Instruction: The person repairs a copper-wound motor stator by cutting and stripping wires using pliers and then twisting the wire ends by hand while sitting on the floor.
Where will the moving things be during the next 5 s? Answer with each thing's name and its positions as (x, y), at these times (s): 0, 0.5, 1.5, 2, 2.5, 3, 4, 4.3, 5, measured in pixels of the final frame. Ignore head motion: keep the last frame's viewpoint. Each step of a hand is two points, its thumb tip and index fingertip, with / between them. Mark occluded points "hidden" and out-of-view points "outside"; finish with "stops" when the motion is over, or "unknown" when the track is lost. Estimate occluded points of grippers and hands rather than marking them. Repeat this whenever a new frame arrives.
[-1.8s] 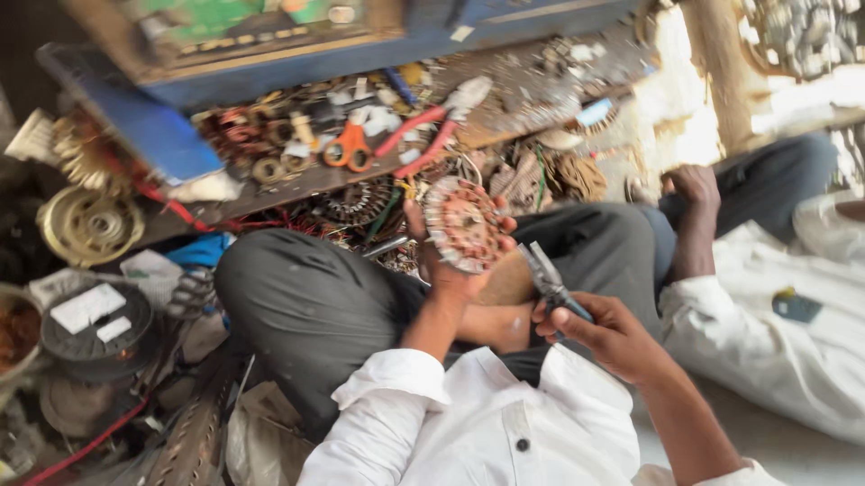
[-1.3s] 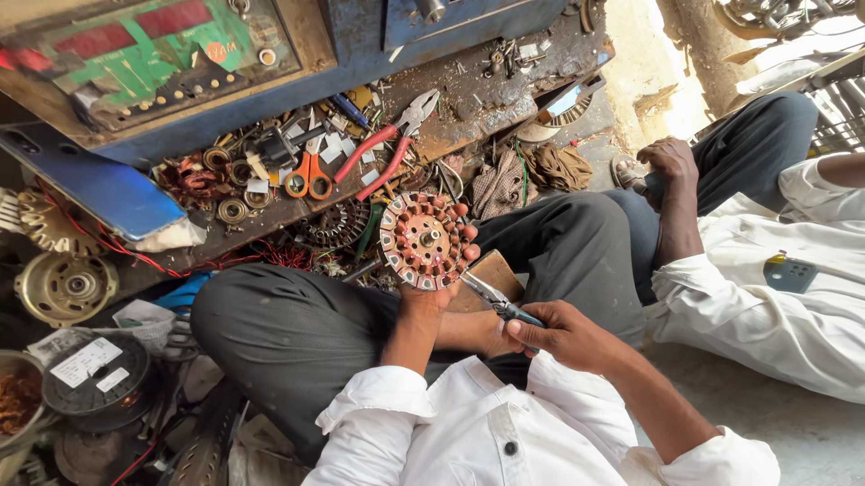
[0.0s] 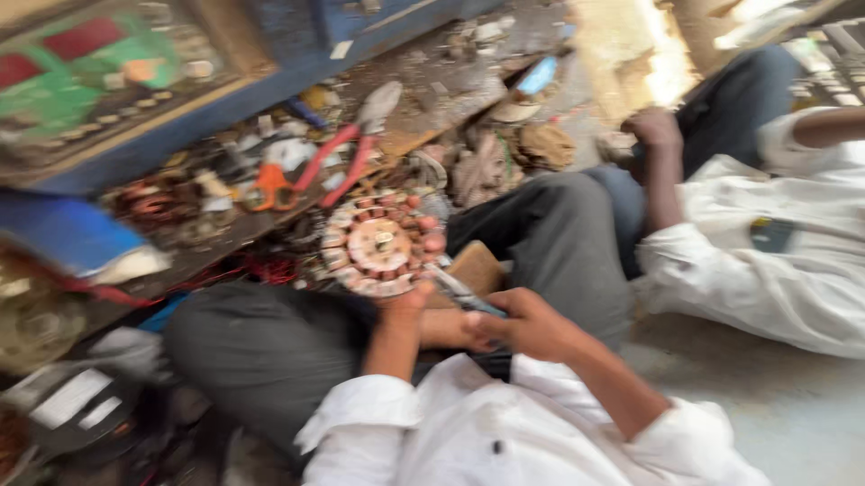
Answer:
copper-wound motor stator: (377, 244) (407, 242) (414, 244) (393, 275) (394, 269) (415, 246) (402, 245) (395, 252) (397, 245)
teal-handled long-nose pliers: (466, 296) (462, 290) (464, 210) (121, 230) (112, 235) (220, 207) (488, 289) (455, 299) (491, 227)
left hand: (347, 236)/(373, 209) (382, 226)/(408, 201) (387, 235)/(360, 232) (413, 223)/(423, 214) (410, 223)/(429, 214) (401, 229)/(418, 218) (383, 231)/(422, 209) (386, 237)/(416, 210) (372, 239)/(398, 237)
right hand: (467, 320)/(471, 337) (461, 317)/(462, 339) (454, 229)/(466, 233) (161, 226)/(173, 208) (141, 222)/(129, 181) (273, 228)/(273, 215) (496, 312)/(513, 321) (474, 307)/(481, 346) (486, 247)/(489, 247)

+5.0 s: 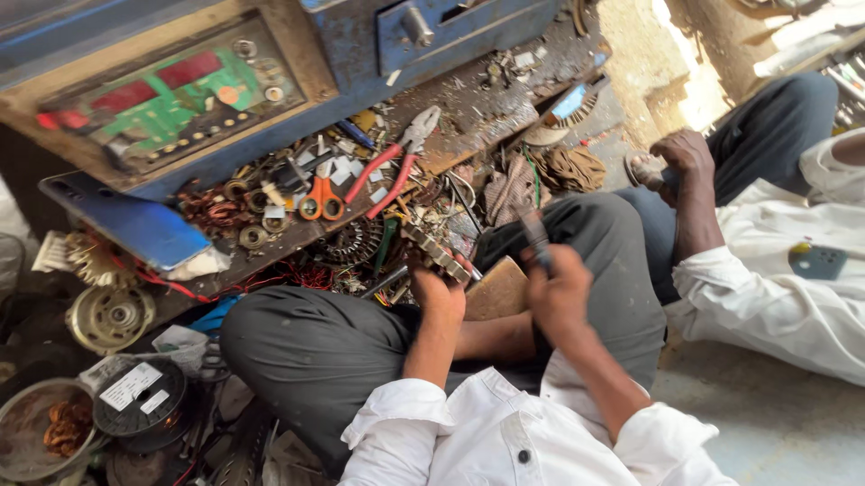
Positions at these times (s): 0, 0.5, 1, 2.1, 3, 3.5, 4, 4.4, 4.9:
copper-wound motor stator: (435, 252) (444, 265) (443, 266) (448, 267) (450, 274) (460, 258) (459, 237) (455, 242) (438, 294)
teal-handled long-nose pliers: (535, 240) (235, 207) hidden (555, 312) (526, 308) (508, 337) (497, 286) (540, 213) (240, 228)
left hand: (412, 245)/(437, 245) (440, 235)/(461, 239) (452, 232)/(475, 235) (441, 246)/(483, 235) (448, 252)/(489, 246) (424, 245)/(472, 226) (441, 227)/(411, 206) (429, 224)/(432, 214) (429, 233)/(452, 228)
right hand: (529, 259)/(532, 259) (277, 215)/(281, 208) (238, 206)/(246, 192) (571, 341)/(572, 337) (528, 332)/(533, 344) (529, 343)/(540, 381) (489, 295)/(500, 309) (520, 231)/(525, 254) (268, 236)/(278, 231)

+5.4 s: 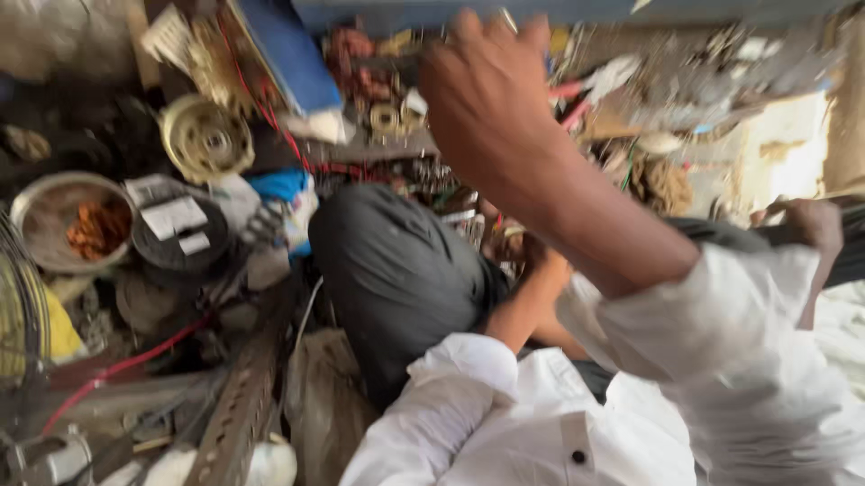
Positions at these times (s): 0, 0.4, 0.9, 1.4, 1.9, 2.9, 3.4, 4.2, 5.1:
copper-wound motor stator: (541, 254) (571, 205) (574, 218) (565, 212) (553, 214) (537, 210) (519, 221) (564, 222) (566, 230)
teal-handled long-nose pliers: (564, 199) (694, 278) (628, 314) (608, 296) (594, 291) (579, 181) (323, 30) (639, 320) (620, 312)
left hand: (542, 195)/(563, 199) (520, 183)/(577, 182) (544, 191)/(596, 182) (540, 195)/(583, 182) (533, 196)/(575, 181) (542, 194)/(557, 196) (544, 186)/(559, 192) (549, 195)/(598, 185) (556, 203)/(611, 202)
right hand: (445, 99)/(447, 89) (669, 302)/(648, 298) (630, 340)/(628, 362) (605, 319)/(598, 338) (616, 306)/(592, 334) (565, 212)/(595, 230) (371, 45)/(378, 42) (645, 347)/(628, 349) (629, 335)/(616, 348)

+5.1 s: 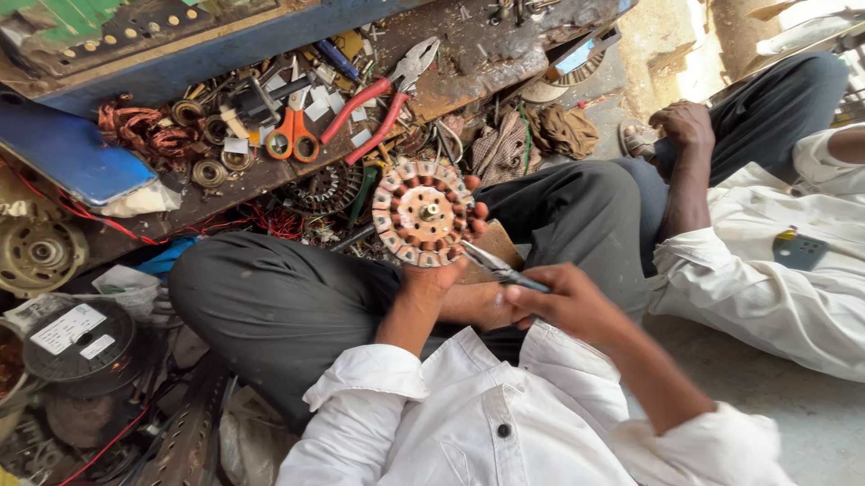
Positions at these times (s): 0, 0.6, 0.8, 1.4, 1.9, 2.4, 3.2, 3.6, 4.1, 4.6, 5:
copper-wound motor stator: (422, 212) (428, 222) (429, 228) (451, 200) (425, 177) (437, 191) (439, 194) (438, 185) (454, 196) (452, 195) (454, 180)
teal-handled long-nose pliers: (503, 270) (492, 279) (485, 287) (498, 257) (412, 162) (89, 72) (99, 100) (95, 85) (161, 93) (187, 105) (478, 202)
left hand: (403, 191)/(452, 173) (411, 202)/(450, 172) (419, 201)/(472, 179) (423, 178)/(409, 147) (460, 179)/(444, 178) (494, 176)/(484, 176) (484, 165)/(480, 166) (478, 162)/(476, 162) (471, 161)/(472, 161) (463, 155)/(464, 153) (439, 169)/(459, 172)
right hand: (511, 290)/(512, 305) (503, 290)/(500, 317) (512, 288)/(514, 327) (494, 279)/(499, 286) (419, 189)/(423, 175) (144, 74)/(168, 79) (146, 111)/(149, 70) (145, 94)/(155, 61) (198, 107)/(188, 77) (215, 106)/(208, 85) (481, 237)/(465, 227)

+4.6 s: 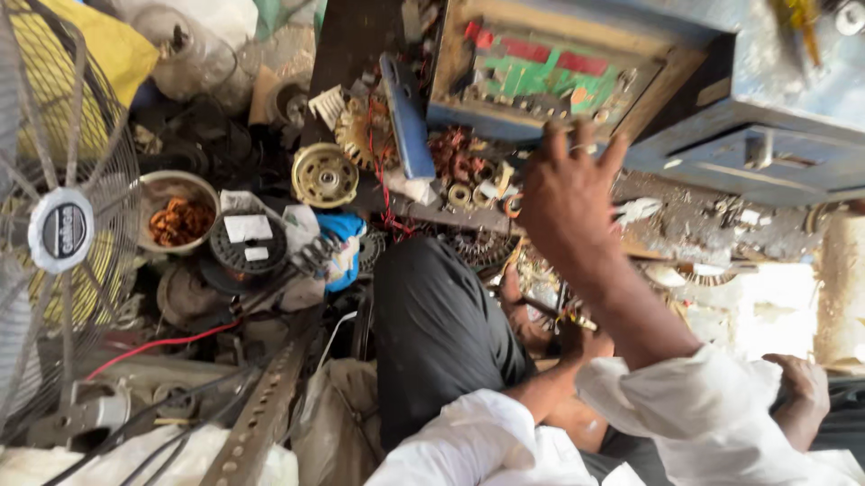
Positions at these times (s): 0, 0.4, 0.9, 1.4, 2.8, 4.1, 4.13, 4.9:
copper-wound motor stator: (581, 328) (607, 323) (612, 329) (615, 334) (606, 335) (580, 325) (573, 325) (546, 333)
teal-handled long-nose pliers: (518, 169) (679, 372) (639, 437) (633, 440) (626, 431) (611, 393) (613, 391) (495, 156)
left hand: (616, 306)/(611, 303) (601, 307)/(615, 320) (592, 293)/(645, 308) (591, 295)/(642, 311) (596, 302)/(634, 310) (557, 301)/(589, 304) (550, 299)/(584, 303) (589, 302)/(590, 314)
right hand: (538, 183)/(542, 167) (671, 403)/(648, 382) (645, 470)/(631, 465) (635, 468)/(624, 469) (623, 458)/(609, 465) (609, 406)/(609, 419) (616, 402)/(620, 416) (518, 181)/(519, 184)

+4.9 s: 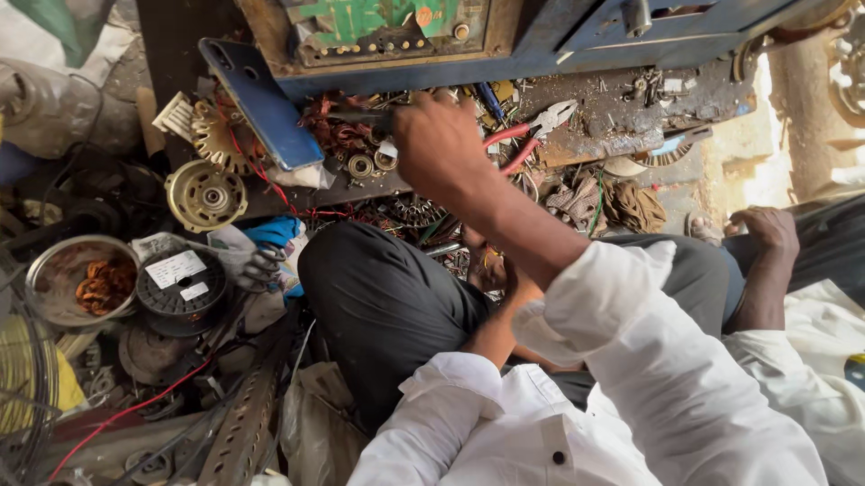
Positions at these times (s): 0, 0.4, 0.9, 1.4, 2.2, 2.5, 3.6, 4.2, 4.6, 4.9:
copper-wound motor stator: (511, 270) (548, 266) (545, 239) (553, 240) (543, 255) (538, 254) (532, 264) (555, 254) (553, 265) (547, 257)
teal-handled long-nose pliers: (372, 117) (499, 138) (627, 338) (627, 330) (593, 338) (582, 322) (381, 125) (651, 153) (613, 124) (615, 123)
left hand: (541, 227)/(548, 237) (536, 228)/(540, 235) (533, 219)/(582, 218) (541, 219)/(589, 220) (537, 231)/(579, 224) (537, 234)/(594, 240) (528, 231)/(547, 238) (511, 235)/(585, 231) (508, 218)/(595, 228) (504, 214)/(584, 222)
right hand: (404, 136)/(410, 137) (509, 185)/(518, 177) (622, 360)/(612, 369) (620, 350)/(622, 367) (586, 353)/(576, 368) (585, 336)/(561, 349) (407, 135)/(421, 142) (632, 173)/(660, 192) (614, 150)/(629, 142) (616, 171)/(633, 155)

